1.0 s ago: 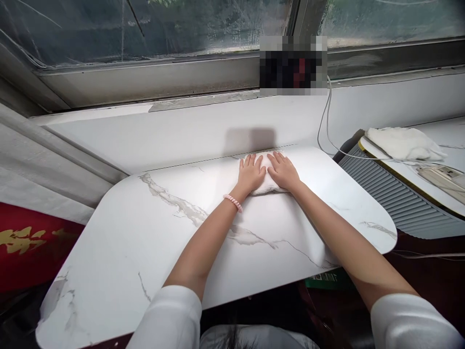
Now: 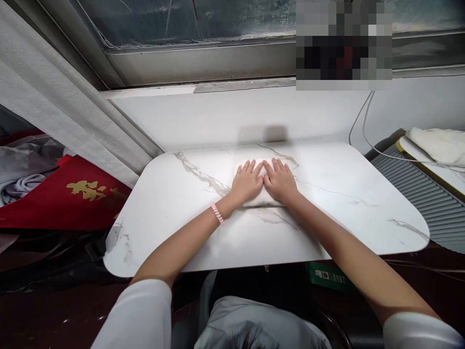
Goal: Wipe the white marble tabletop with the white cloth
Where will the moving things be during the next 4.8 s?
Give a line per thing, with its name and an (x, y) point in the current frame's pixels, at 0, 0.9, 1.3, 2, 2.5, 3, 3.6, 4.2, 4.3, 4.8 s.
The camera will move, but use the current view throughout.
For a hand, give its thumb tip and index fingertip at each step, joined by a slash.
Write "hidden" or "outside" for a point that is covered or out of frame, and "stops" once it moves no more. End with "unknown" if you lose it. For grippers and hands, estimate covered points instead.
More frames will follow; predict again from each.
folded white cloth: (263, 185) (248, 201) (239, 240) (224, 165) (211, 202) (177, 235) (176, 168) (190, 196) (196, 210) (225, 198)
left hand: (261, 176)/(262, 164) (244, 193)/(245, 178) (234, 232)/(237, 211) (217, 151)/(220, 145) (202, 194)/(205, 180) (169, 220)/(173, 202) (170, 157)/(175, 149) (182, 185)/(184, 173) (191, 199)/(191, 185) (222, 190)/(222, 175)
right hand: (265, 175)/(264, 162) (249, 193)/(250, 177) (239, 234)/(238, 206) (222, 155)/(225, 145) (206, 198)/(209, 181) (172, 228)/(174, 205) (173, 161)/(175, 150) (190, 191)/(187, 175) (198, 205)/(194, 188) (227, 193)/(222, 177)

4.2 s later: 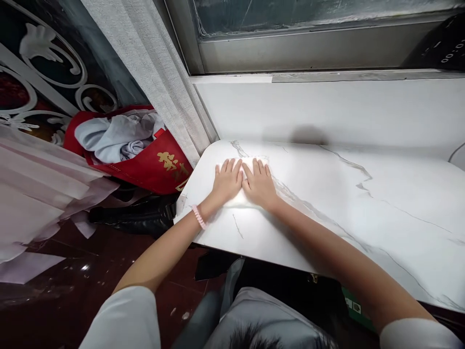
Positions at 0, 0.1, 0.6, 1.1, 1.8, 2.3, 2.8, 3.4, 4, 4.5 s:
folded white cloth: (243, 183) (250, 198) (279, 193) (289, 159) (332, 244) (341, 213) (340, 164) (386, 234) (402, 212) (383, 173)
left hand: (240, 171)/(241, 160) (248, 187)/(248, 173) (277, 185)/(278, 170) (288, 147)/(289, 139) (338, 235)/(332, 210) (342, 201)/(337, 184) (341, 150)/(340, 144) (401, 225)/(390, 202) (412, 203)/(405, 184) (389, 162)/(388, 152)
right hand: (246, 178)/(244, 163) (254, 194)/(251, 177) (283, 189)/(279, 172) (295, 151)/(291, 140) (341, 241)/(335, 212) (344, 202)/(338, 185) (347, 152)/(340, 143) (405, 227)/(393, 202) (413, 202)/(407, 185) (394, 165)/(390, 153)

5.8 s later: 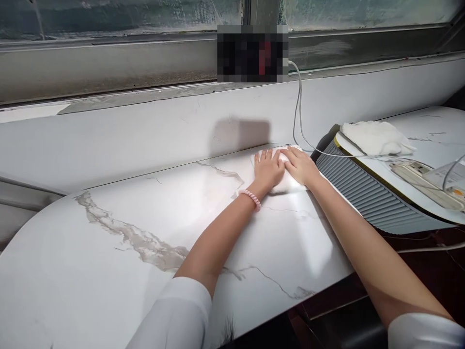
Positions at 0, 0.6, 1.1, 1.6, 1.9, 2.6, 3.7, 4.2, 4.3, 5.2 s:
folded white cloth: (284, 171) (275, 171) (281, 260) (243, 257) (219, 191) (213, 213) (171, 199) (170, 203) (166, 223) (123, 225)
left hand: (280, 160)/(279, 151) (271, 162)/(269, 152) (283, 251)/(278, 222) (238, 240)/(236, 215) (211, 178)/(212, 167) (205, 200)/(203, 185) (159, 188)/(164, 176) (158, 193)/(159, 180) (154, 212)/(156, 195) (109, 215)/(119, 201)
right hand: (285, 161)/(280, 151) (276, 162)/(272, 152) (286, 246)/(282, 220) (244, 242)/(239, 217) (218, 181)/(216, 169) (211, 203)/(210, 186) (169, 188)/(168, 174) (166, 194)/(168, 179) (162, 212)/(166, 193) (117, 217)/(122, 197)

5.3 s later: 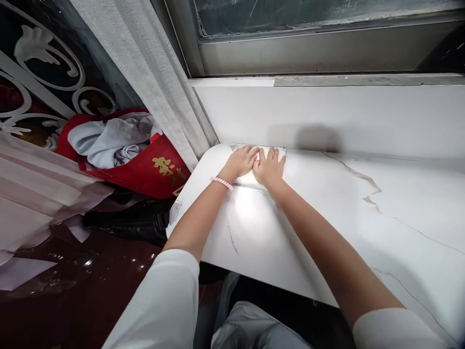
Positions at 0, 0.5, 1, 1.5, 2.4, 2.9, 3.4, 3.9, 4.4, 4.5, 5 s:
folded white cloth: (256, 168) (243, 172) (207, 234) (221, 168) (248, 215) (257, 201) (273, 165) (306, 240) (324, 215) (324, 195) (329, 173)
left hand: (255, 156)/(259, 151) (241, 164)/(243, 154) (204, 227)/(205, 206) (219, 159)/(220, 151) (246, 207)/(243, 190) (255, 193)/(253, 180) (271, 154)/(272, 146) (307, 231)/(304, 206) (323, 204)/(323, 186) (324, 184)/(325, 171) (329, 166)/(330, 155)
right hand: (259, 160)/(261, 150) (244, 165)/(248, 152) (205, 230)/(208, 205) (224, 162)/(223, 151) (250, 210)/(246, 192) (261, 195)/(257, 180) (277, 156)/(274, 147) (313, 232)/(306, 208) (331, 206)/(325, 189) (332, 186)/(327, 171) (337, 168)/(331, 155)

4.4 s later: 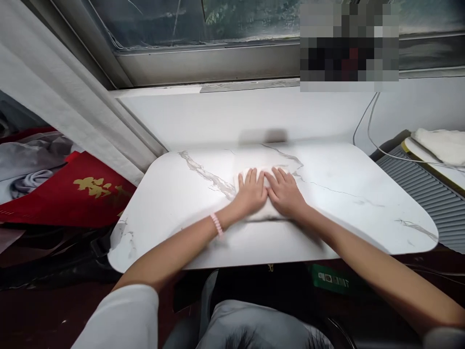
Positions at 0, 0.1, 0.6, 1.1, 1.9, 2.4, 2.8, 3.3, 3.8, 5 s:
folded white cloth: (267, 196) (266, 180) (268, 161) (293, 224) (292, 162) (296, 165) (322, 218) (333, 199) (330, 159) (380, 231)
left hand: (263, 187)/(262, 173) (262, 171)/(263, 160) (265, 155)/(266, 146) (296, 215)/(290, 195) (292, 151)/(292, 144) (296, 157)/(293, 148) (327, 211)/(319, 191) (335, 191)/(330, 176) (329, 149)/(325, 142) (389, 225)/(374, 200)
right hand: (269, 187)/(264, 174) (268, 171)/(265, 160) (271, 155)/(267, 146) (298, 216)/(290, 196) (297, 152)/(292, 145) (300, 158)/(295, 149) (328, 211)/(320, 193) (337, 191)/(330, 178) (334, 148)/(327, 143) (388, 223)/(379, 200)

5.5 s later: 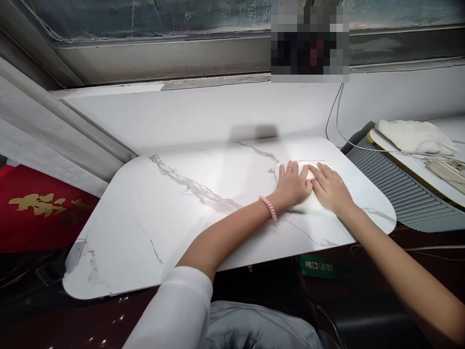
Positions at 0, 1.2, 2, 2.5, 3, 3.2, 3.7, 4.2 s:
folded white cloth: (307, 188) (276, 217) (242, 168) (239, 160) (233, 226) (228, 243) (212, 175) (206, 164)
left hand: (308, 180)/(305, 166) (279, 207)/(275, 187) (235, 158)/(238, 149) (233, 151)/(235, 143) (230, 216)/(231, 198) (225, 236)/(227, 213) (206, 166)/(207, 155) (199, 154)/(201, 145)
right hand: (312, 179)/(307, 165) (282, 207)/(278, 189) (242, 159)/(240, 149) (241, 152)/(238, 143) (235, 217)/(233, 197) (229, 238)/(227, 213) (212, 166)/(211, 155) (205, 155)/(204, 147)

